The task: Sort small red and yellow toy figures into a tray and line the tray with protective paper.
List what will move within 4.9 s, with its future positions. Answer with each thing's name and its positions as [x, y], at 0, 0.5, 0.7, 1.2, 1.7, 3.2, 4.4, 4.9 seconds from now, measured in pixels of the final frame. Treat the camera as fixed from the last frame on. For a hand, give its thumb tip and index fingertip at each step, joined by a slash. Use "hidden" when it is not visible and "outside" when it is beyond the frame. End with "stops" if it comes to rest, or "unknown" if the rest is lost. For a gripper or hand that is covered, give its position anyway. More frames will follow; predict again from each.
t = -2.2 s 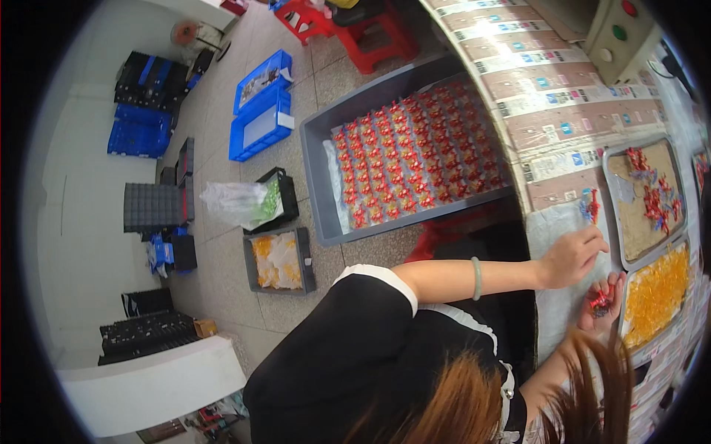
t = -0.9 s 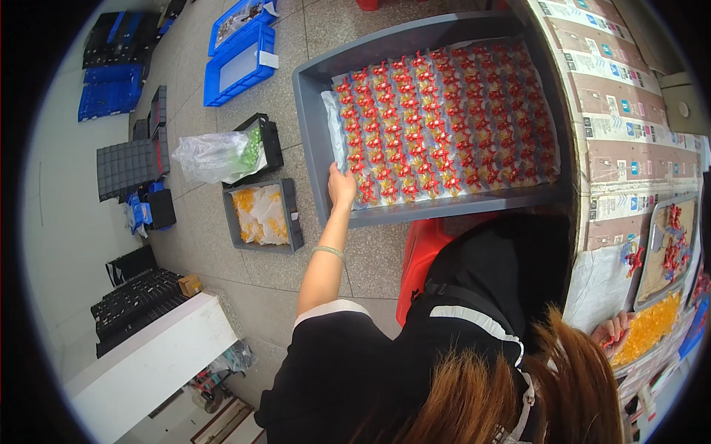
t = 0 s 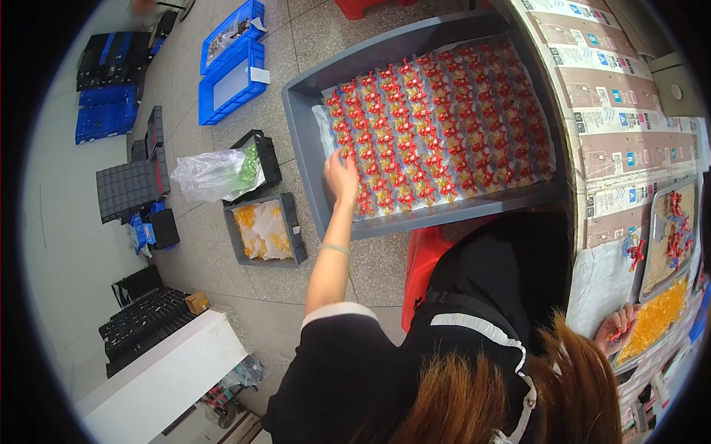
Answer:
red and yellow toy figure: [618, 332] [615, 336] [615, 335] [617, 334] [618, 334] hidden [618, 307] [613, 284]
left hand: [351, 158]/[339, 151] [378, 109]/[374, 103] [356, 105]/[350, 101] [385, 109]/[389, 93] [390, 106]/[383, 107] [426, 108]/[409, 94] [507, 178]/[510, 164] [534, 245]/[538, 237]
right hand: [636, 320]/[638, 307] [635, 322]/[638, 308] [634, 319]/[636, 305] [635, 320]/[637, 305] [636, 321]/[637, 306] [627, 313]/[628, 301] [634, 301]/[635, 284] [632, 281]/[631, 268]

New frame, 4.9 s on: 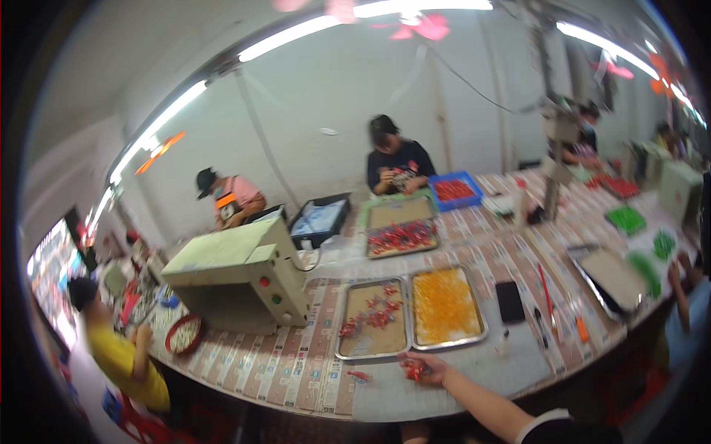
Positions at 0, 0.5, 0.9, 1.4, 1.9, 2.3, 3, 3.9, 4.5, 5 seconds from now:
red and yellow toy figure: [414, 371] [410, 375] [412, 371] [410, 369] [411, 378] [417, 367] outside [349, 418] [407, 378] [404, 383]
left hand: [422, 422]/[419, 417] [420, 426]/[413, 416] [424, 425]/[415, 411] [413, 426]/[400, 416] [411, 432]/[402, 422] [406, 427]/[405, 426] outside [329, 432]/[327, 425] [400, 393]/[394, 385] [399, 398]/[395, 390]
right hand: [411, 354]/[401, 358] [405, 360]/[396, 363] [409, 356]/[399, 359] [408, 355]/[397, 355] [406, 363]/[396, 364] [417, 351]/[409, 353] [331, 441]/[329, 443] [351, 391]/[339, 396] [426, 362]/[404, 363] [423, 369]/[400, 365]

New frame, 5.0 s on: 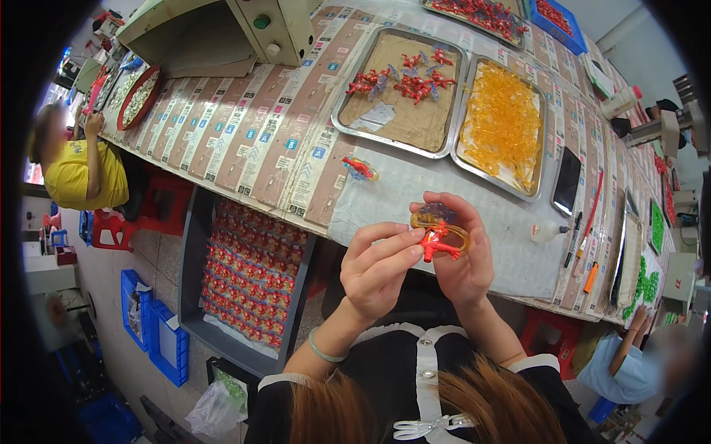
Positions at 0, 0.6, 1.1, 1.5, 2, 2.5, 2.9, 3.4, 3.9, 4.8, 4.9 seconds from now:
red and yellow toy figure: [438, 235] [442, 223] [403, 243] [398, 237] [411, 239] [423, 241] [408, 231] [400, 232] [425, 231] [434, 226] [435, 225]
left hand: [416, 252]/[421, 245] [304, 248]/[283, 235] [266, 270]/[251, 270] [270, 244]/[260, 238] [319, 188]/[310, 177] [331, 195]/[319, 185] [315, 186]/[310, 179] [306, 188]/[301, 182] [216, 254]/[215, 253] [216, 229]/[213, 226] [220, 235]/[216, 230]
right hand: [483, 231]/[440, 194] [451, 222]/[444, 200] [404, 242]/[397, 236] [389, 250]/[388, 236] [402, 245]/[404, 237] [410, 244]/[415, 235] [399, 234]/[403, 222] [391, 238]/[394, 227] [416, 236]/[423, 224] [417, 237]/[427, 225] [419, 235]/[429, 223]

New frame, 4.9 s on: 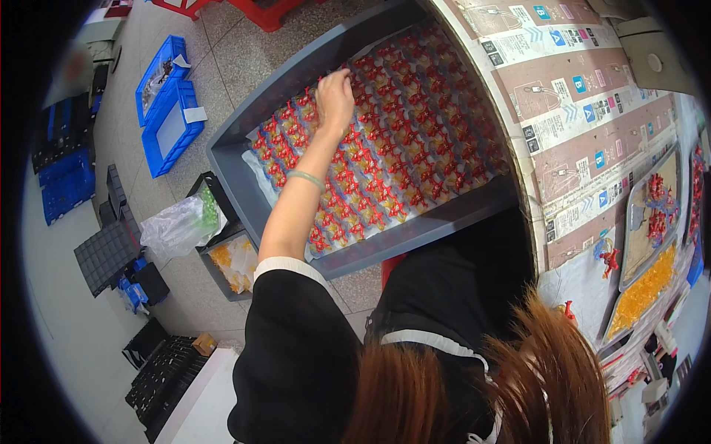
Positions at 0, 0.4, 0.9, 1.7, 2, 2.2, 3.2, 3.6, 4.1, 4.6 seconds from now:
red and yellow toy figure: [569, 314] [568, 308] [572, 305] [580, 305] [584, 300] [582, 307] [584, 304] stops
left hand: [350, 80]/[347, 71] [385, 101]/[370, 81] [415, 124]/[401, 104] [329, 128]/[312, 116] [334, 125]/[318, 113] [298, 128]/[281, 120] [256, 148]/[251, 142] [250, 157]/[247, 152] [282, 206]/[277, 203] [302, 211]/[297, 210]
right hand: [554, 305]/[566, 305] [560, 307]/[571, 305] [567, 304]/[576, 301] [575, 300]/[582, 299] [573, 300]/[584, 299] [578, 300]/[586, 300] [579, 299]/[586, 298] [578, 301]/[584, 300] [578, 298]/[585, 296] [578, 297]/[589, 296]

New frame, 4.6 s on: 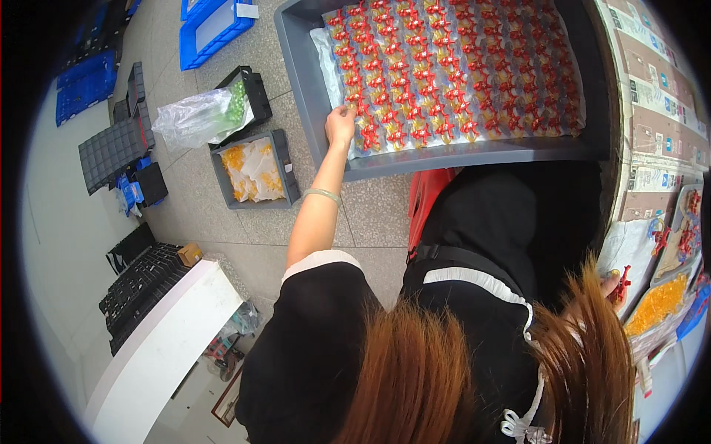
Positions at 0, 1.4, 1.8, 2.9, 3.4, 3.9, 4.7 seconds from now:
left hand: [354, 112]/[347, 111] [388, 104]/[373, 90] [428, 122]/[419, 103] [534, 193]/[538, 193] outside [541, 397]/[539, 398] [609, 253]/[612, 243]
right hand: [617, 278]/[622, 283] [613, 279]/[618, 283] [611, 280]/[615, 284] [610, 282]/[616, 286] [609, 283]/[616, 285] [607, 285]/[613, 285] [629, 277]/[628, 267]

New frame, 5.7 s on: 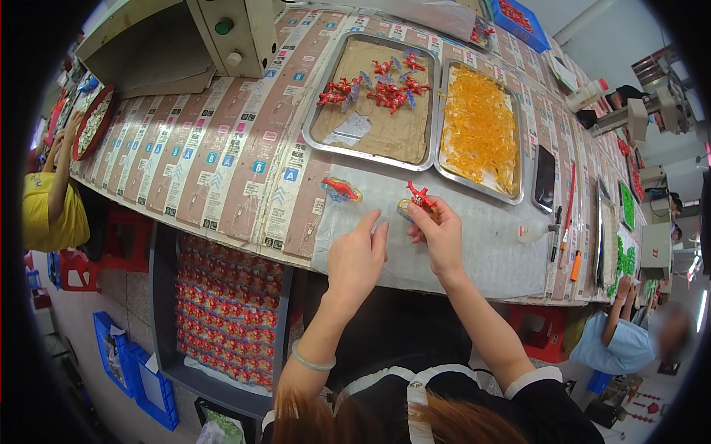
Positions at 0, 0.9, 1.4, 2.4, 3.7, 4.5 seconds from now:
red and yellow toy figure: [419, 202] [275, 305] [264, 331] [386, 277] [389, 251] [312, 344]
left hand: [385, 228]/[379, 215] [293, 311]/[269, 287] [281, 348]/[239, 303] [292, 302]/[273, 268] [236, 311]/[226, 312] [241, 310]/[229, 312]
right hand: [413, 207]/[412, 203] [295, 314]/[275, 299] [291, 341]/[267, 312] [376, 283]/[377, 268] [380, 256]/[381, 245] [305, 343]/[298, 335]

